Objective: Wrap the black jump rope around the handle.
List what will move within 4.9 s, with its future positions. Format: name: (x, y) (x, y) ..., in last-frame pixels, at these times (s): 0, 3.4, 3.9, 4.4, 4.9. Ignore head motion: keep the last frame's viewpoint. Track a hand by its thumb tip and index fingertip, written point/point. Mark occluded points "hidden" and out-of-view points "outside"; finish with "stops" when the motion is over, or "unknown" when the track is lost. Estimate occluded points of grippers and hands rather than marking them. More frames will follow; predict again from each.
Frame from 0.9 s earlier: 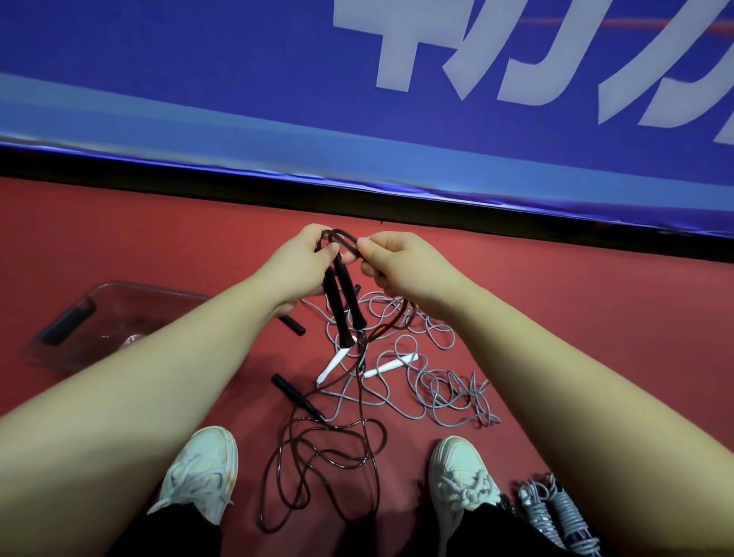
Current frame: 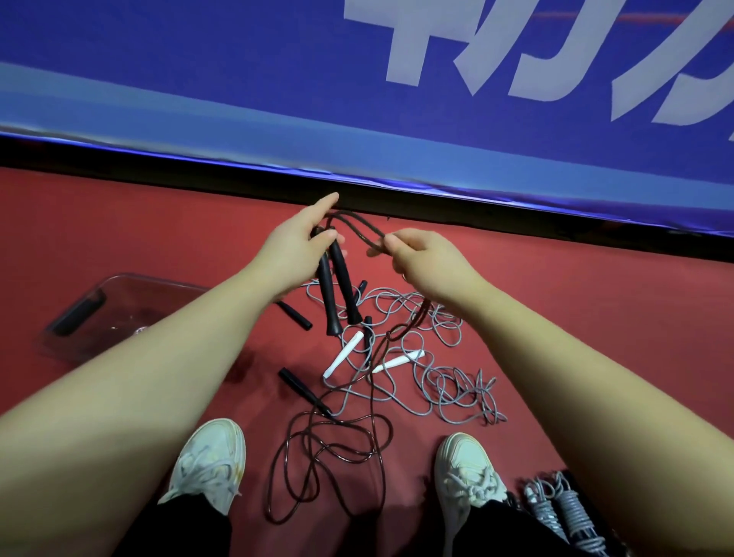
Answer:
black jump rope: (335, 281) (283, 239) (312, 183) (314, 249) (343, 313)
left hand: (332, 232)/(344, 197) (309, 231)/(307, 233) (342, 185)/(338, 186) (331, 257)/(329, 258) (358, 324)/(366, 317)
right hand: (388, 230)/(366, 248) (397, 253)/(417, 266) (348, 261)/(331, 280) (370, 260)/(355, 247) (376, 297)/(345, 262)

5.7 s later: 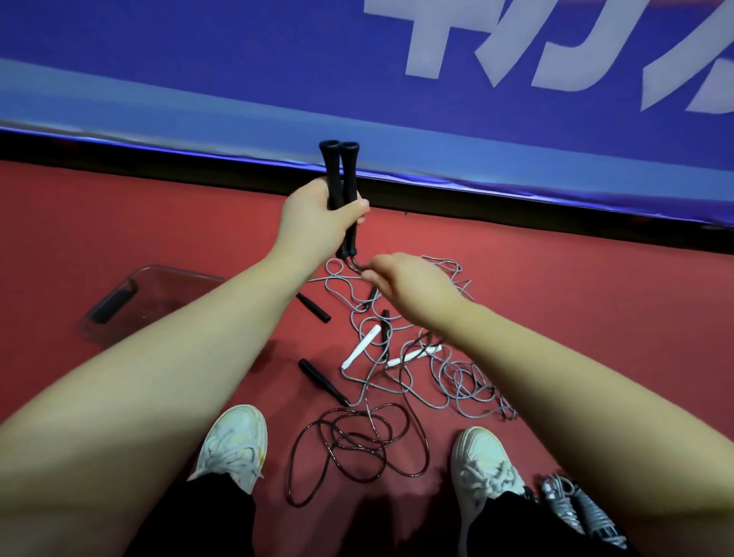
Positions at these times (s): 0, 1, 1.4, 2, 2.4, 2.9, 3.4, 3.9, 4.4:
black jump rope: (343, 200) (363, 316) (353, 336) (357, 326) (359, 328) (364, 350) (360, 343) (351, 273) (358, 262)
left hand: (367, 207)/(364, 208) (376, 327)/(377, 330) (367, 352)/(370, 350) (366, 325)/(380, 322) (366, 338)/(374, 336) (362, 365)/(373, 362) (358, 359)/(370, 357) (359, 286)/(368, 280) (354, 268)/(347, 260)
right hand: (361, 272)/(360, 265) (383, 303)/(367, 274) (380, 322)/(372, 297) (382, 305)/(380, 291) (394, 311)/(371, 264) (404, 283)/(401, 296) (421, 292)/(407, 292) (406, 266)/(395, 267) (401, 270)/(396, 300)

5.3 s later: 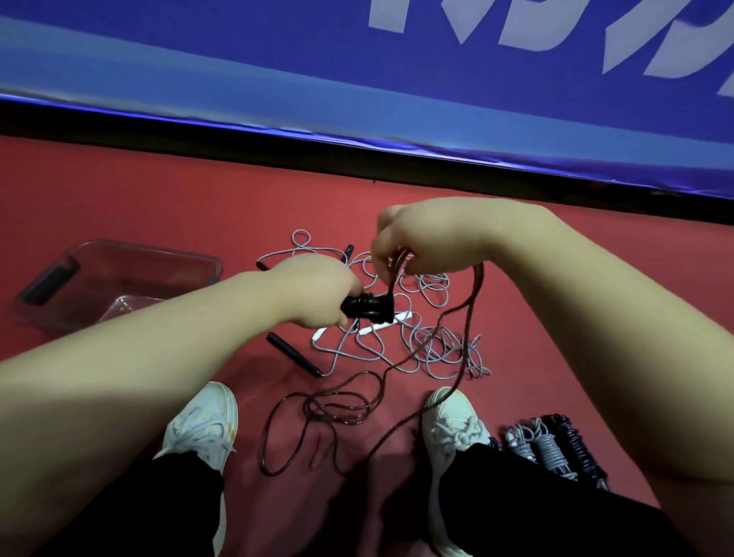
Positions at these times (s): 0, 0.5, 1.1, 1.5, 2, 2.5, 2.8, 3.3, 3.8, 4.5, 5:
black jump rope: (358, 307) (367, 275) (335, 209) (322, 204) (328, 196) (329, 202) (330, 201) (326, 205) (318, 192) (323, 212) (339, 280)
left hand: (347, 314)/(350, 302) (364, 305)/(370, 294) (348, 209)/(360, 153) (336, 203)/(350, 161) (338, 210)/(350, 184) (328, 216)/(348, 193) (333, 215)/(353, 194) (334, 223)/(344, 205) (326, 203)/(332, 195) (328, 229)/(330, 202) (327, 291)/(323, 280)
right hand: (408, 268)/(381, 278) (401, 257)/(416, 275) (380, 257)/(369, 233) (351, 194)/(340, 208) (357, 184)/(360, 203) (356, 189)/(355, 147) (363, 189)/(351, 159) (351, 178)/(347, 196) (364, 212)/(356, 201) (342, 223)/(334, 204) (353, 260)/(350, 254)

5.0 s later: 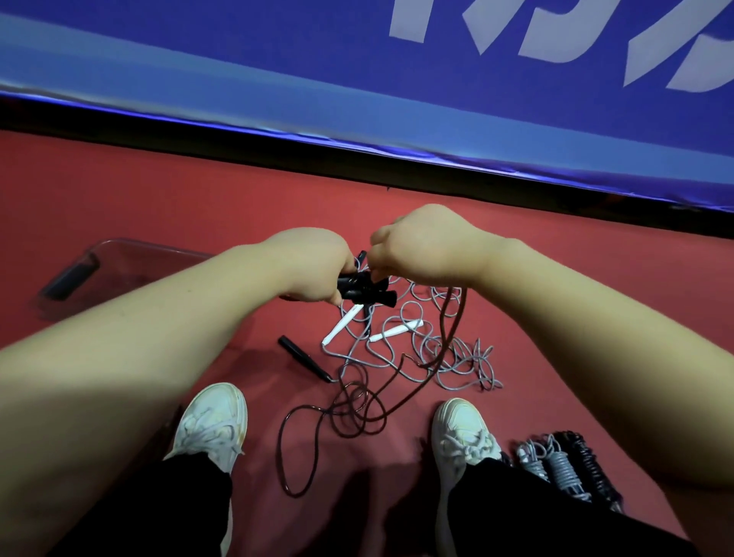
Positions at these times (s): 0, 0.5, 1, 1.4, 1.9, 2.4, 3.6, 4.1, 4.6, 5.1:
black jump rope: (356, 287) (393, 332) (391, 237) (370, 208) (328, 207) (331, 214) (355, 245) (388, 307) (389, 214) (342, 204)
left hand: (343, 298)/(340, 286) (352, 332)/(381, 303) (388, 256)/(421, 214) (375, 213)/(392, 198) (330, 223)/(326, 202) (334, 227)/(333, 217) (357, 260)/(361, 248) (376, 318)/(390, 304) (388, 226)/(391, 192) (346, 214)/(350, 194)
right hand: (372, 268)/(368, 261) (425, 287)/(425, 291) (381, 294)/(380, 308) (363, 238)/(353, 246) (372, 235)/(362, 251) (376, 229)/(395, 229) (410, 241)/(398, 249) (413, 267)/(403, 277) (395, 263)/(398, 282) (398, 258)/(382, 245)

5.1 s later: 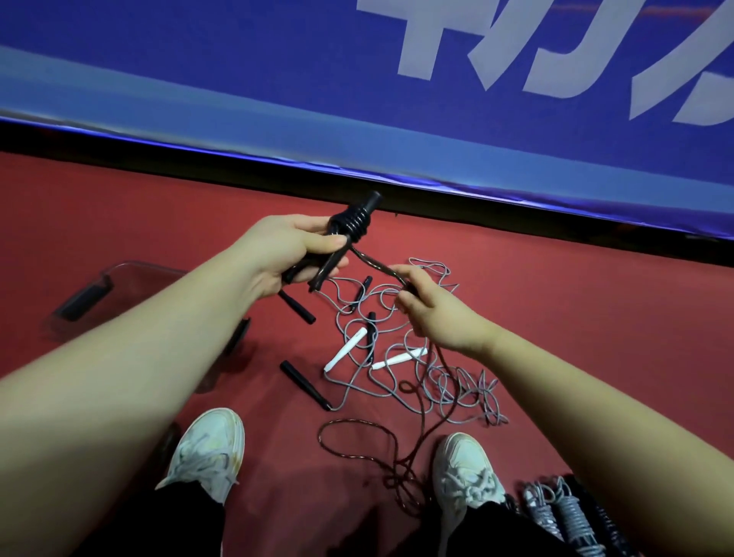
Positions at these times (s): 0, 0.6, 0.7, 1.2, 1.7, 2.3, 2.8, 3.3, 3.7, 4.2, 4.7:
black jump rope: (342, 237) (373, 242) (375, 239) (386, 216) (343, 212) (349, 187) (317, 153) (358, 181) (349, 177) (350, 189) (355, 235)
left hand: (344, 247)/(349, 228) (374, 256)/(395, 207) (373, 257)/(396, 205) (390, 233)/(387, 185) (346, 219)/(344, 191) (350, 190)/(347, 172) (317, 157)/(309, 139) (358, 188)/(352, 161) (357, 181)/(345, 157) (351, 194)/(342, 177) (360, 241)/(351, 233)
right hand: (396, 290)/(381, 277) (417, 202)/(391, 199) (424, 201)/(394, 195) (429, 183)/(373, 193) (369, 263)/(367, 282) (385, 223)/(373, 236) (374, 242)/(368, 256) (372, 247)/(370, 212) (371, 201)/(366, 203) (372, 209)/(377, 211) (394, 247)/(380, 236)

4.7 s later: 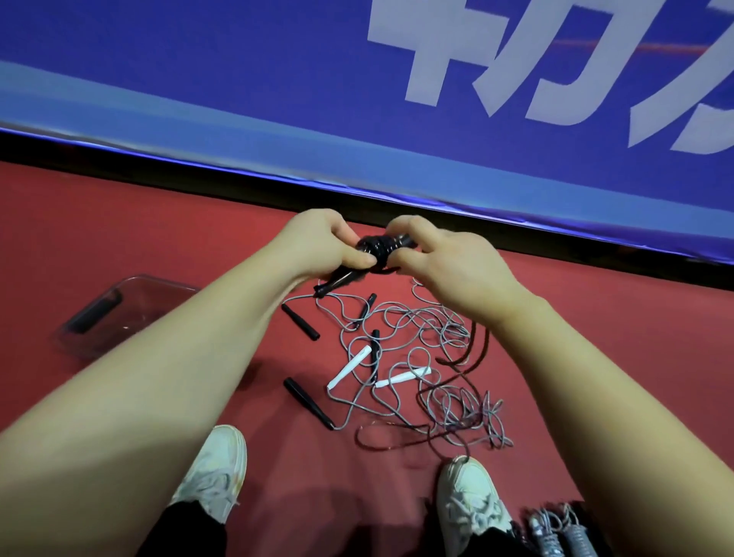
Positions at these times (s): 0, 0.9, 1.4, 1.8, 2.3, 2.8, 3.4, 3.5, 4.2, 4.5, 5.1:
black jump rope: (367, 257) (365, 298) (365, 323) (380, 316) (361, 229) (375, 271) (387, 356) (392, 358) (397, 243) (379, 238) (392, 234)
left hand: (372, 264)/(364, 256) (353, 304)/(358, 315) (352, 324)/(354, 329) (360, 333)/(369, 328) (355, 243)/(353, 229) (368, 283)/(362, 275) (369, 353)/(378, 343) (374, 357)/(383, 349) (385, 251)/(377, 235) (367, 247)/(364, 234) (380, 245)/(375, 229)
right hand: (405, 270)/(392, 259) (389, 298)/(369, 268) (387, 291)/(376, 282) (386, 278)/(383, 284) (383, 284)/(376, 258) (397, 282)/(386, 274) (421, 305)/(409, 307) (409, 295)/(399, 290) (413, 306)/(398, 307) (404, 293)/(397, 299) (414, 285)/(403, 306)

